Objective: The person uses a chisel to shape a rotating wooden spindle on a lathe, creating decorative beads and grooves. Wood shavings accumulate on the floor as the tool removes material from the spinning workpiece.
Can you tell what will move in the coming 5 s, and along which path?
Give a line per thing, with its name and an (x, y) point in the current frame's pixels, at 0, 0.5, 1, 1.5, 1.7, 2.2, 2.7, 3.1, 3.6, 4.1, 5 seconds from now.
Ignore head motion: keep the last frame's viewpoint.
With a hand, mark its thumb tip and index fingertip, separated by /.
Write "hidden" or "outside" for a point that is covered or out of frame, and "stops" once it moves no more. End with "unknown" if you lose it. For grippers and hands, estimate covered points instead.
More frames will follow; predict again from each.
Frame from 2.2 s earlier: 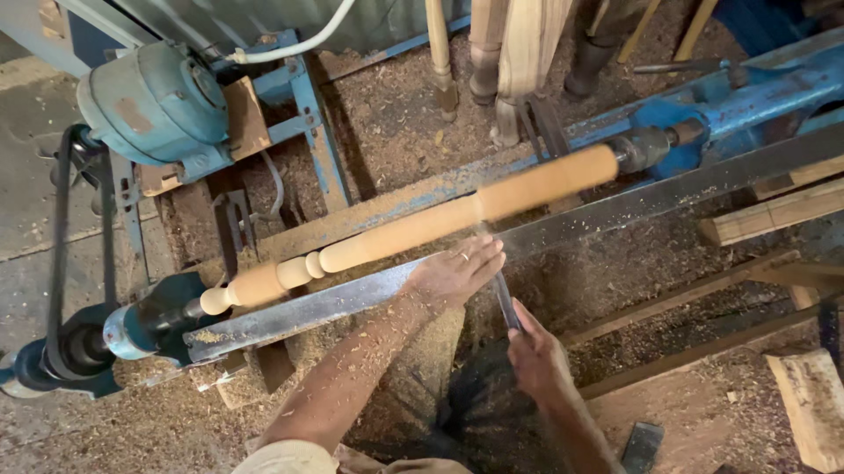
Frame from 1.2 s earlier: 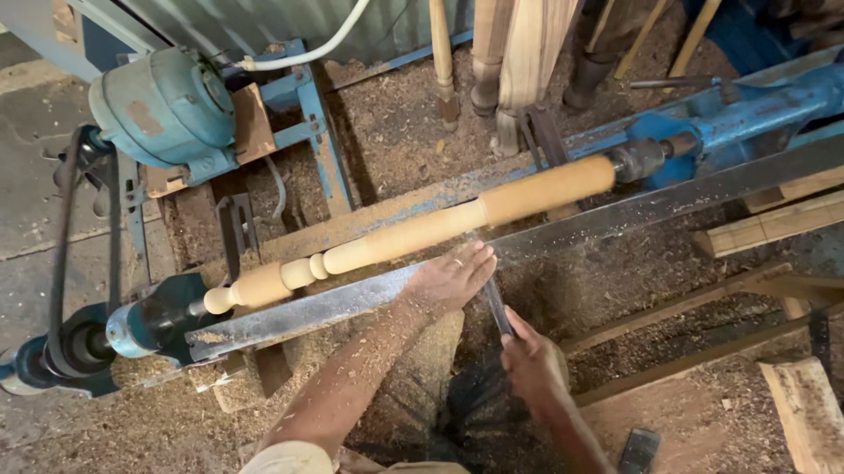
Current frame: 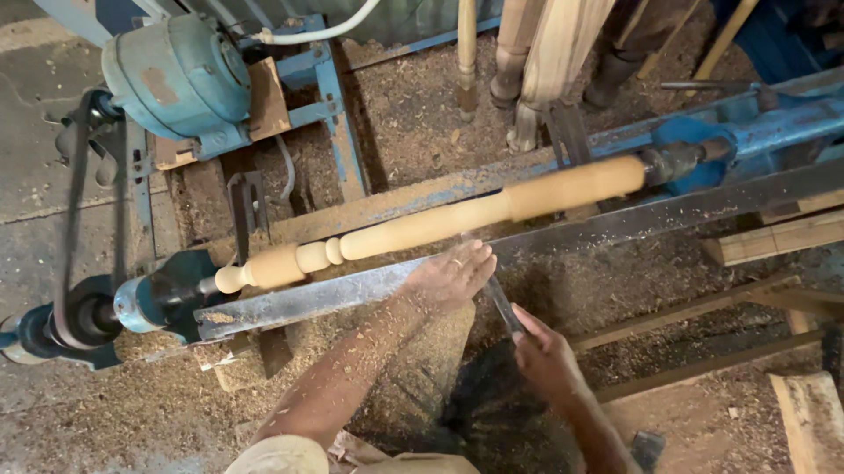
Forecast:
long steel turning chisel: (505, 309) (494, 317) (493, 314) (509, 312) (502, 315) (487, 318) (478, 318) (488, 319) (488, 321) (478, 322) (488, 316)
left hand: (474, 287)/(489, 260) (470, 285)/(496, 262) (470, 286)/(494, 262) (471, 286)/(484, 264) (471, 288)/(485, 263) (463, 291)/(493, 262) (459, 292)/(484, 267) (454, 291)/(472, 269) (458, 292)/(470, 270) (449, 297)/(474, 267) (456, 284)/(469, 263)
right hand: (514, 338)/(514, 306) (494, 345)/(498, 317) (493, 346)/(498, 316) (524, 340)/(517, 307) (509, 347)/(507, 316) (485, 347)/(491, 318) (478, 345)/(485, 317) (496, 351)/(498, 318) (495, 349)/(493, 317) (480, 352)/(485, 322) (497, 343)/(495, 309)

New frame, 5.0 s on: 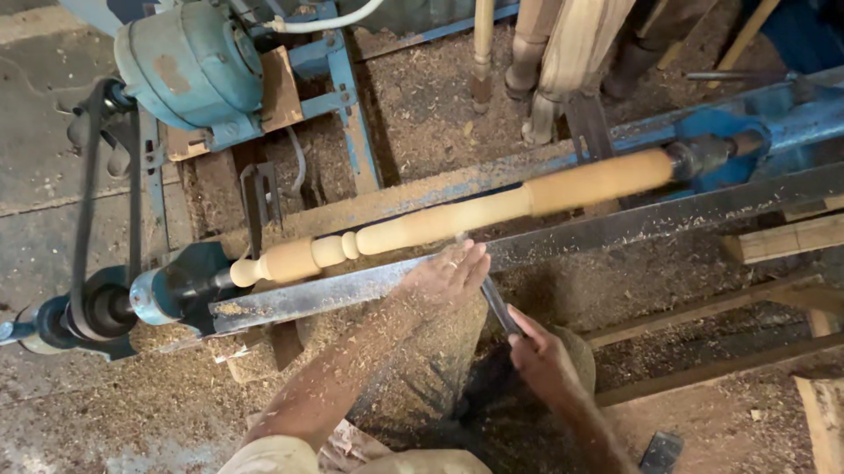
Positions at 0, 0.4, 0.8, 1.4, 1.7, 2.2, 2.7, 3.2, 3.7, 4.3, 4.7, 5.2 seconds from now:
long steel turning chisel: (500, 309) (498, 309) (491, 317) (475, 320) (483, 318) (466, 321) (472, 321) (479, 314) (470, 319) (462, 320) (467, 322) (472, 313)
left hand: (467, 277)/(482, 256) (475, 286)/(491, 258) (473, 284)/(501, 257) (445, 295)/(462, 272) (445, 289)/(459, 270) (438, 293)/(466, 267) (441, 294)/(463, 267) (447, 295)/(465, 264) (454, 290)/(478, 262) (437, 293)/(459, 270) (439, 294)/(453, 272) (436, 289)/(449, 267)
right hand: (508, 337)/(506, 303) (504, 345)/(503, 315) (485, 345)/(494, 316) (479, 353)/(482, 323) (495, 344)/(491, 312) (466, 351)/(472, 322) (473, 351)/(476, 319) (488, 344)/(488, 314) (466, 347)/(476, 318) (460, 349)/(468, 321) (471, 349)/(475, 319) (482, 341)/(479, 311)

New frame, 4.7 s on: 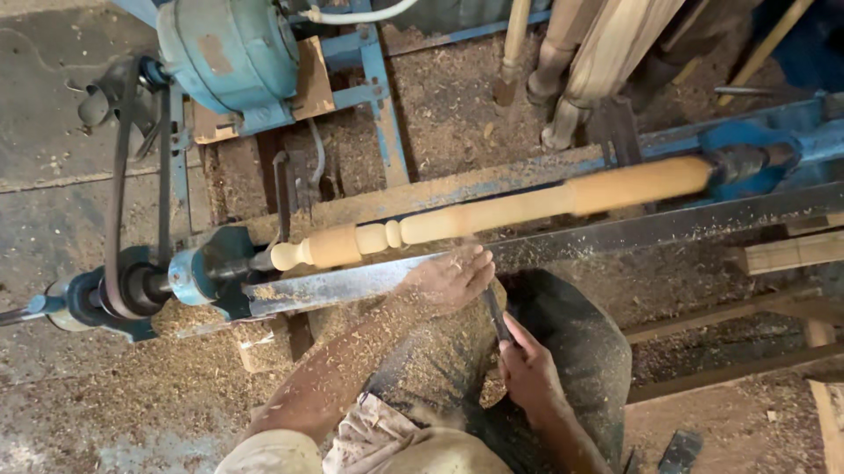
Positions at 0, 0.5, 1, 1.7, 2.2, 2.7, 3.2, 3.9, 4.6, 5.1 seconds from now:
long steel turning chisel: (497, 316) (501, 308) (487, 315) (477, 318) (491, 314) (475, 319) (481, 318) (487, 314) (480, 318) (496, 306)
left hand: (472, 287)/(488, 266) (467, 283)/(482, 262) (465, 288)/(489, 264) (457, 289)/(480, 269) (450, 289)/(469, 269) (454, 289)/(476, 265) (461, 283)/(471, 264) (459, 284)/(477, 261) (461, 277)/(480, 259) (458, 275)/(467, 255)
right hand: (500, 343)/(502, 314) (511, 335)/(506, 307) (484, 342)/(489, 315) (476, 346)/(482, 319) (504, 344)/(501, 313) (477, 349)/(482, 319) (487, 348)/(490, 318) (492, 345)/(492, 317) (479, 349)/(484, 320) (511, 330)/(503, 304)

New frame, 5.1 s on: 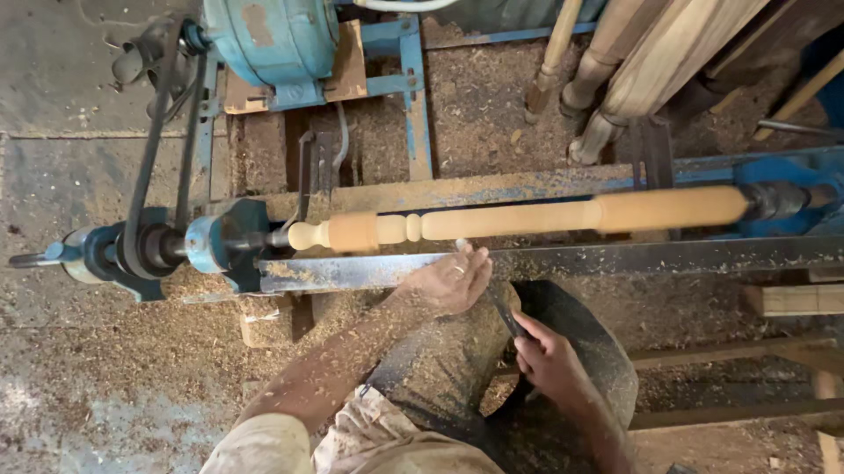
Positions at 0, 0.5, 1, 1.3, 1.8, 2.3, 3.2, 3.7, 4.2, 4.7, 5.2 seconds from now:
long steel turning chisel: (506, 315) (526, 321) (503, 321) (513, 321) (577, 332) (527, 367) (564, 323) (563, 323) (559, 322) (562, 319) (556, 320)
left hand: (472, 279)/(484, 260) (500, 274)/(519, 259) (497, 289)/(528, 261) (511, 285)/(548, 259) (550, 343)/(565, 293) (550, 403)/(549, 356) (546, 286)/(575, 270) stops
right hand: (518, 341)/(513, 314) (530, 349)/(527, 320) (495, 345)/(503, 320) (500, 339)/(511, 315) (566, 360)/(581, 336) (560, 399)/(545, 352) (563, 367)/(565, 335) (563, 362)/(565, 331) (556, 363)/(560, 330) (563, 355)/(567, 322) (550, 357)/(557, 326)

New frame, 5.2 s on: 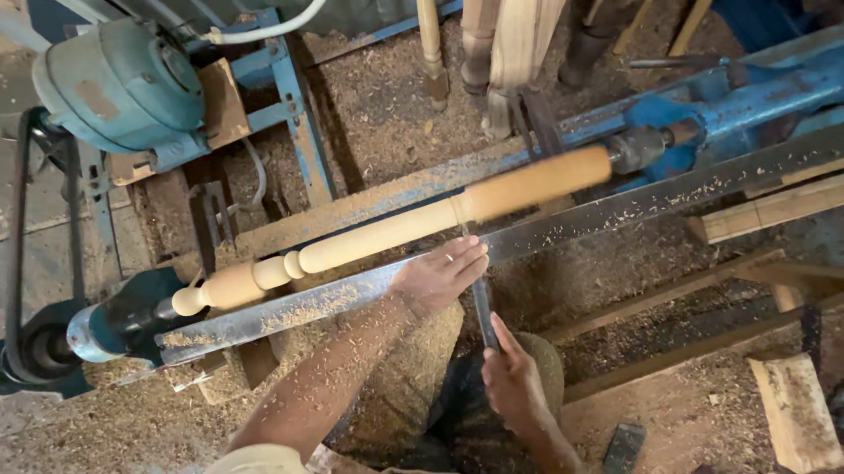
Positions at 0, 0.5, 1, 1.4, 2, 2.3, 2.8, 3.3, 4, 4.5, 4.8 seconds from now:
long steel turning chisel: (484, 315) (496, 309) (502, 310) (499, 310) (500, 307) (510, 308) (495, 313) (491, 306) (489, 319) (491, 315) (471, 321)
right hand: (487, 353)/(494, 317) (504, 350)/(506, 311) (517, 341)/(514, 304) (509, 347)/(505, 312) (512, 345)/(510, 307) (526, 338)/(522, 303) (505, 346)/(504, 313) (500, 340)/(500, 309) (499, 354)/(499, 322) (503, 351)/(503, 316) (476, 358)/(480, 325)

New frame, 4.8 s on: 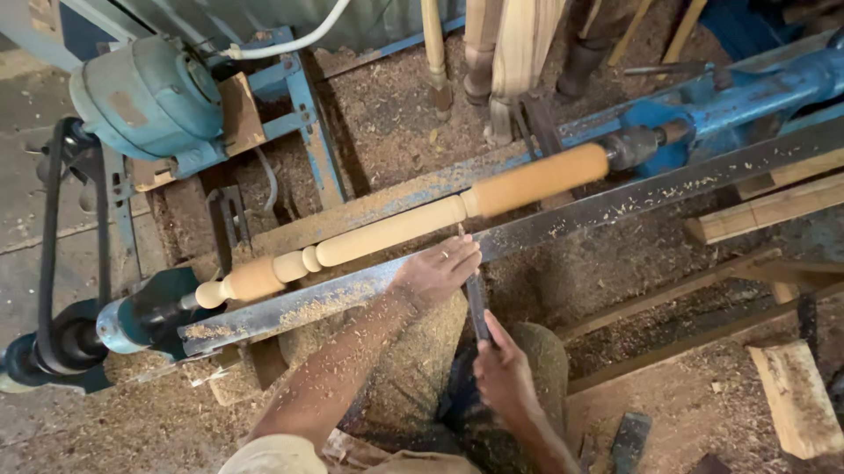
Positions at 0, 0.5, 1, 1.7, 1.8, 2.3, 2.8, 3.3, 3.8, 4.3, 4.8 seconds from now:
long steel turning chisel: (477, 309) (493, 305) (481, 308) (501, 306) (506, 298) (487, 305) (481, 308) (482, 310) (488, 306) (482, 299) (563, 339)
left hand: (472, 273)/(477, 254) (464, 273)/(483, 251) (466, 274)/(481, 253) (463, 275)/(484, 252) (465, 275)/(481, 250) (466, 278)/(479, 253) (470, 277)/(477, 254) (462, 277)/(481, 253) (465, 277)/(482, 252) (466, 274)/(478, 250) (489, 276)/(497, 241)
right hand: (483, 346)/(486, 315) (503, 343)/(504, 307) (486, 347)/(491, 313) (515, 331)/(511, 297) (523, 332)/(518, 301) (497, 342)/(497, 310) (487, 342)/(489, 311) (486, 345)/(490, 313) (493, 344)/(499, 313) (491, 342)/(493, 311) (552, 374)/(561, 344)

